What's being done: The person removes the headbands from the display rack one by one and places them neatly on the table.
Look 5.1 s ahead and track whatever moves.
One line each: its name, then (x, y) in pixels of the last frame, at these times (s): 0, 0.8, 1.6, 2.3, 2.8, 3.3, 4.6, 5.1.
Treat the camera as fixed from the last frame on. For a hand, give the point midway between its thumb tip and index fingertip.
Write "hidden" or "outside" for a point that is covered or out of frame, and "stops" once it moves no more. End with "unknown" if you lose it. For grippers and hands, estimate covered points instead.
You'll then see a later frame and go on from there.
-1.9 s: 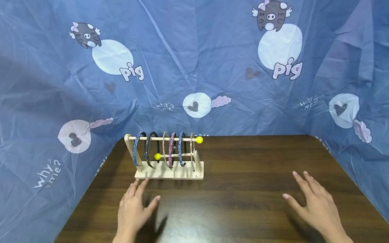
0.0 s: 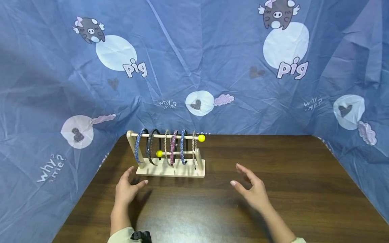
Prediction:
thin gold twisted headband: (194, 146) (194, 146) (194, 146) (194, 146) (194, 146) (195, 146) (203, 135) (210, 134)
right hand: (231, 171) (212, 169) (202, 163) (196, 160) (193, 160) (192, 162) (200, 156) (207, 154)

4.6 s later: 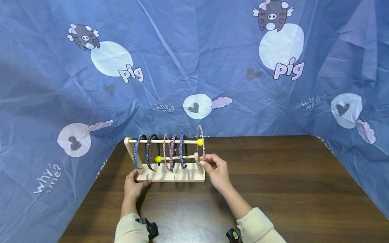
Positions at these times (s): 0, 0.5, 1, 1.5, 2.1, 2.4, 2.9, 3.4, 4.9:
thin gold twisted headband: (201, 138) (209, 137) (216, 138) (225, 140) (234, 145) (233, 145) (232, 148) (227, 153) (224, 157)
right hand: (200, 160) (206, 157) (212, 157) (218, 157) (222, 159) (222, 159) (221, 159) (219, 162) (210, 161)

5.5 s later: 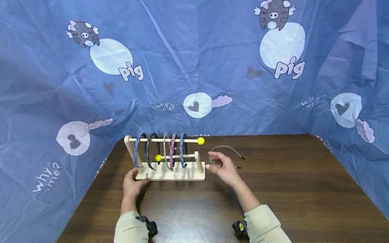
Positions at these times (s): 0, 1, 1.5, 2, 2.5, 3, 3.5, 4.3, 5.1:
blue rhinestone headband: (182, 148) (182, 148) (182, 148) (182, 149) (185, 147) (191, 142) (198, 135) (210, 133) (219, 139)
right hand: (206, 158) (189, 159) (184, 160) (182, 162) (183, 162) (188, 157) (194, 151) (204, 148) (215, 153)

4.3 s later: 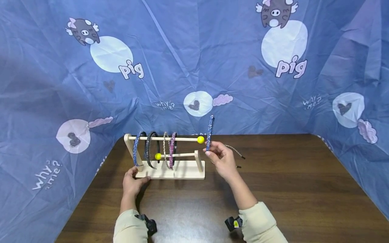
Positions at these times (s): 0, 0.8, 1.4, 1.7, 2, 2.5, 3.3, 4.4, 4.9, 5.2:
blue rhinestone headband: (210, 132) (219, 139) (233, 141) (239, 142) (246, 142) (257, 144) (263, 146) (260, 154) stops
right hand: (204, 147) (215, 152) (228, 152) (233, 153) (240, 154) (249, 153) (255, 155) (250, 161) (250, 161) (249, 157)

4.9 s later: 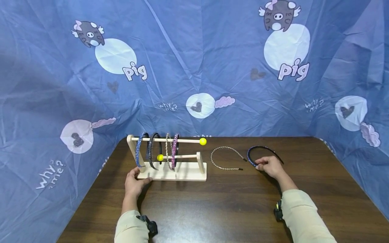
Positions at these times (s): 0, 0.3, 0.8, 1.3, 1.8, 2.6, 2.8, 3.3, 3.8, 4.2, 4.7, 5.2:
right hand: (252, 163) (250, 160) (242, 155) (234, 154) (224, 157) (208, 158) (204, 159) (193, 163) (184, 162) (178, 159) (173, 159) (173, 159)

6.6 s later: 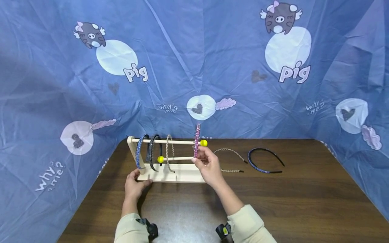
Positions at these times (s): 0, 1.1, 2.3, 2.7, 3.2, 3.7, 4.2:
pink rhinestone headband: (197, 140) (219, 136) (241, 143) (253, 144) (270, 145) (285, 146) (292, 148)
right hand: (192, 153) (211, 149) (235, 153) (245, 154) (259, 155) (271, 155) (279, 158)

